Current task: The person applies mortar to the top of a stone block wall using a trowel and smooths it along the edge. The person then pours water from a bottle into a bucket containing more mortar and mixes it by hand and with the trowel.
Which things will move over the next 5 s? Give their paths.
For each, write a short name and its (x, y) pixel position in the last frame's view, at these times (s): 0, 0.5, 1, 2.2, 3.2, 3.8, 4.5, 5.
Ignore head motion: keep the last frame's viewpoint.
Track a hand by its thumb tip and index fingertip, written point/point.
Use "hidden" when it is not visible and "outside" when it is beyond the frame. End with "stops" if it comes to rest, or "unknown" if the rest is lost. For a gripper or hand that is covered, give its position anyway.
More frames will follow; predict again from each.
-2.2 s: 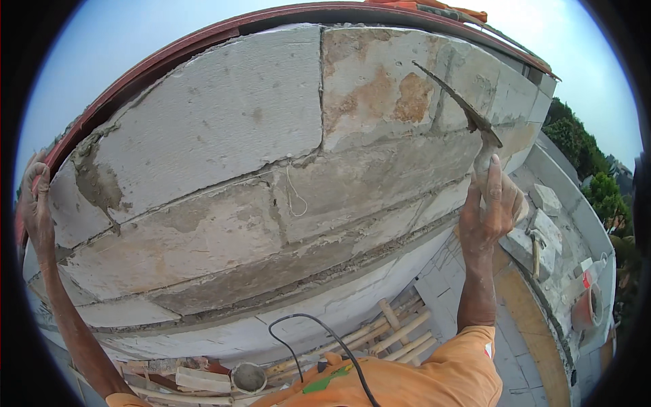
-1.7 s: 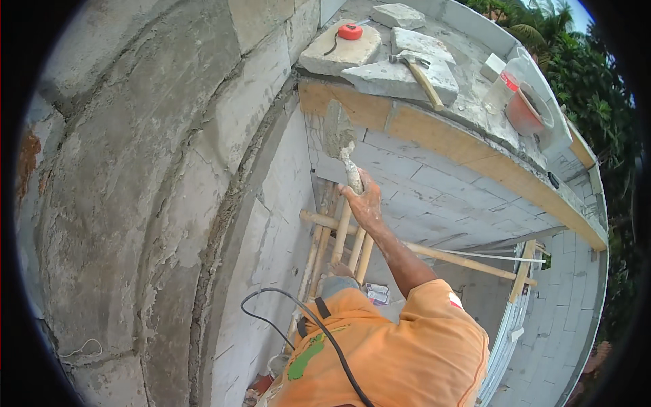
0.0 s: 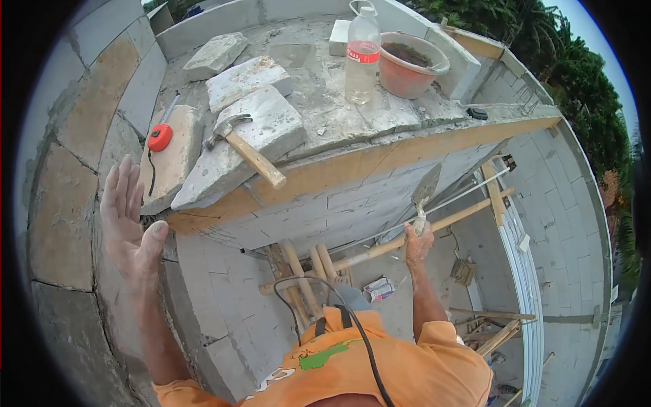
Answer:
pointed trowel with wooden handle: (422, 200) (459, 242) (443, 331) hidden (356, 89) stops
clear plastic bottle with red label: (362, 58) (362, 58) (363, 46) (354, 14) outside (340, 17) (338, 16) (370, 21)
small white bottle cap: (367, 11) (367, 11) (380, 4) (400, 34) outside (382, 2) outside (436, 15)
left hand: (164, 228)/(117, 174) (362, 68)/(330, 40) (374, 52)/(361, 37) (353, 20)/(382, 13) (346, 14)/outside (340, 30)/outside (334, 24)/(356, 7) (355, 29)/(380, 14)
right hand: (405, 226)/(412, 226) (440, 261)/(448, 260) (428, 332)/(439, 337) (416, 319)/(428, 320) (374, 91)/(378, 81) (383, 1)/(386, 9) (386, 10)/outside (432, 20)/(432, 9)

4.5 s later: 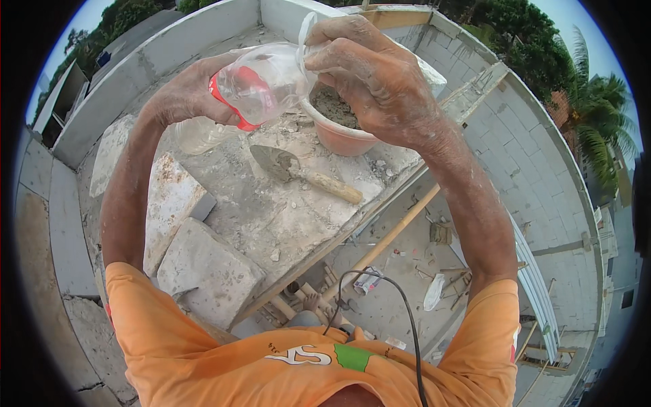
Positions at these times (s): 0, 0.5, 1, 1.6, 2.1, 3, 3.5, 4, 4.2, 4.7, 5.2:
clear plastic bottle with red label: (239, 94) (291, 91) (248, 64) (262, 64) (265, 61) (263, 58) (265, 70) (275, 81) (275, 87) (280, 101) (247, 77)
small white bottle cap: (317, 61) (407, 71) (437, 150) (447, 199) (443, 193) (416, 175) (418, 174) (402, 60) (358, 46) (340, 66) (269, 18)
left hand: (237, 124)/(265, 60) (276, 121)/(310, 63) (255, 84)/(273, 33) (258, 80)/(289, 41) (266, 84)/(277, 29) (260, 75)/(294, 36) (263, 85)/(293, 43) (273, 111)/(283, 48) (270, 119)/(283, 58) (276, 130)/(291, 74) (259, 97)/(248, 51)
right hand: (331, 81)/(319, 67) (418, 80)/(420, 57) (436, 162)/(449, 145) (437, 209)/(450, 194) (433, 201)/(447, 185) (408, 188)/(417, 170) (410, 185)/(419, 168) (389, 86)/(395, 55) (361, 72)/(354, 41) (341, 87)/(340, 67) (373, 53)/(401, 58)

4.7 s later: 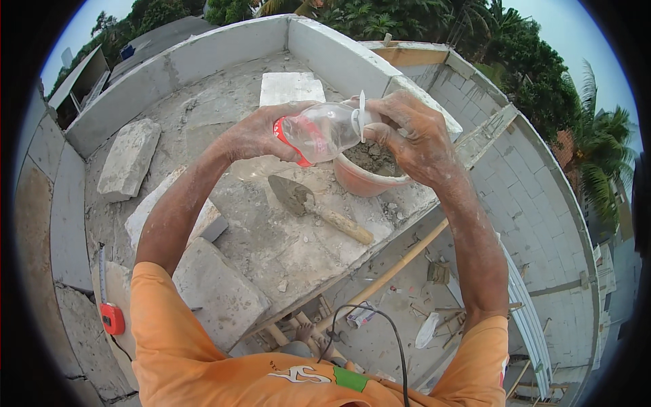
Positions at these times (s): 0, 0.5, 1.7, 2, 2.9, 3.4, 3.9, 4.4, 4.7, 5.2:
pointed trowel with wooden handle: (313, 208) (313, 208) (313, 208) (313, 208) (321, 188) (466, 348) outside outside outside outside
clear plastic bottle with red label: (303, 136) (271, 106) (240, 122) (240, 122) (240, 122) (240, 122) (240, 122) (240, 122) hidden hidden
small white bottle cap: (372, 118) (301, 52) (219, 73) (219, 73) (219, 73) hidden hidden hidden hidden hidden
pinkish plastic mortar bucket: (371, 163) (371, 163) (420, 227) (420, 286) (388, 270) (408, 285) (428, 362) outside outside outside
left hand: (297, 165)/(315, 110) (282, 129)/(275, 80) (277, 193)/(273, 176) (384, 278)/(382, 258) (350, 271)/(355, 263) (370, 283)/(370, 285) (419, 353)/(422, 347) outside/(430, 399) outside outside
right hand: (366, 132)/(366, 113) (396, 99)/(420, 105) (466, 286)/(468, 262) (466, 330)/(471, 304) (330, 219)/(332, 200) (449, 369)/(460, 359) outside outside outside outside

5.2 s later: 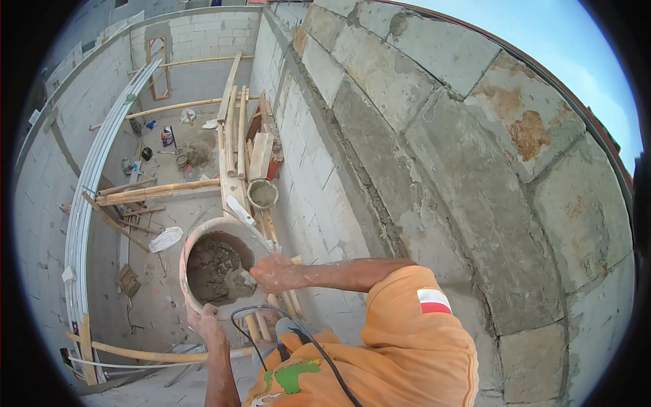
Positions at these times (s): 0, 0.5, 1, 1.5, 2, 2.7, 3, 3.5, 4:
pointed trowel with wooden handle: (251, 278) (272, 228) (280, 224) (282, 210) (285, 215) (278, 200) (282, 214) (281, 202) (297, 230)
pinkish plastic mortar bucket: (224, 268) (251, 243) (256, 217) (263, 212) (265, 208) (262, 202) (260, 208) (260, 208) (274, 220)
left hand: (211, 309)/(191, 288) (237, 278)/(223, 255) (241, 246)/(228, 228) (250, 235)/(242, 226) (251, 236)/(243, 226) (249, 225)/(241, 212) (246, 231)/(239, 219) (246, 233)/(243, 228) (262, 241)/(254, 232)
right hand: (267, 284)/(268, 279) (286, 239)/(286, 235) (296, 227)/(294, 222) (292, 214)/(293, 213) (302, 217)/(302, 212) (290, 209)/(288, 201) (300, 219)/(297, 211) (291, 206)/(293, 205) (305, 231)/(306, 227)

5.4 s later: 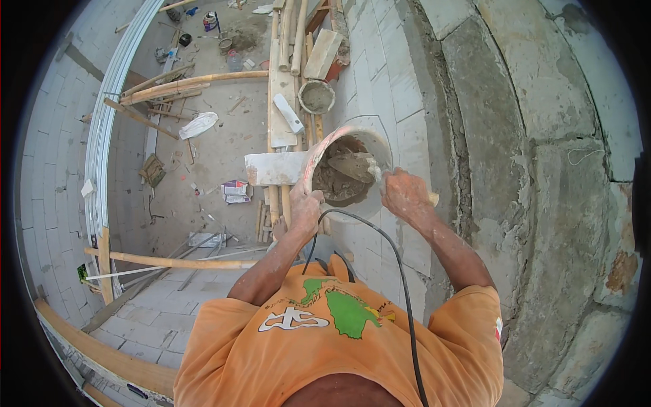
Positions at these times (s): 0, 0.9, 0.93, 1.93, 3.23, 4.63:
pointed trowel with wooden handle: (373, 172) (367, 172) (362, 176) (387, 133) (549, 58) hidden
pinkish plastic mortar bucket: (348, 171) (341, 164) (341, 163) (376, 111) (419, 65) (435, 59)
left hand: (321, 197)/(318, 173) (314, 191)/(310, 169) (315, 188)/(311, 166) (346, 126)/(342, 101) (379, 60)/(385, 44) (396, 43)/(407, 35)
right hand: (390, 192)/(390, 181) (381, 193)/(383, 190) (380, 192)/(382, 189) (402, 148)/(400, 142) (564, 83)/(567, 85) unknown

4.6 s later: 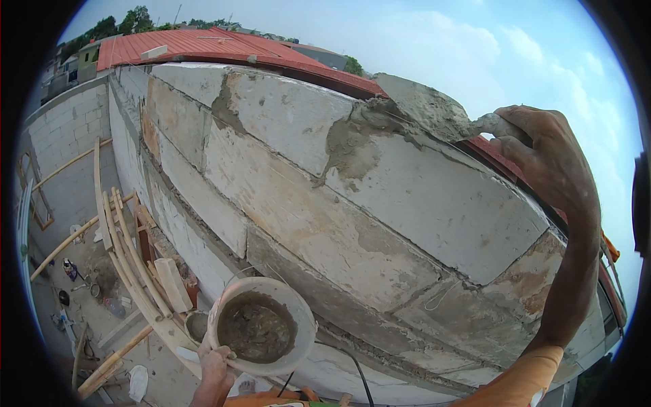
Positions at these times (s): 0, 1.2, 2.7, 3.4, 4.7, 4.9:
pointed trowel with wooden handle: (463, 125) (517, 183) (469, 142) (478, 156) (292, 318) (279, 323)
right hand: (500, 137)/(507, 135) (549, 189)/(555, 185) (513, 163)/(522, 140) (513, 151)/(523, 143) (312, 333)/(307, 319) (302, 338)/(294, 326)

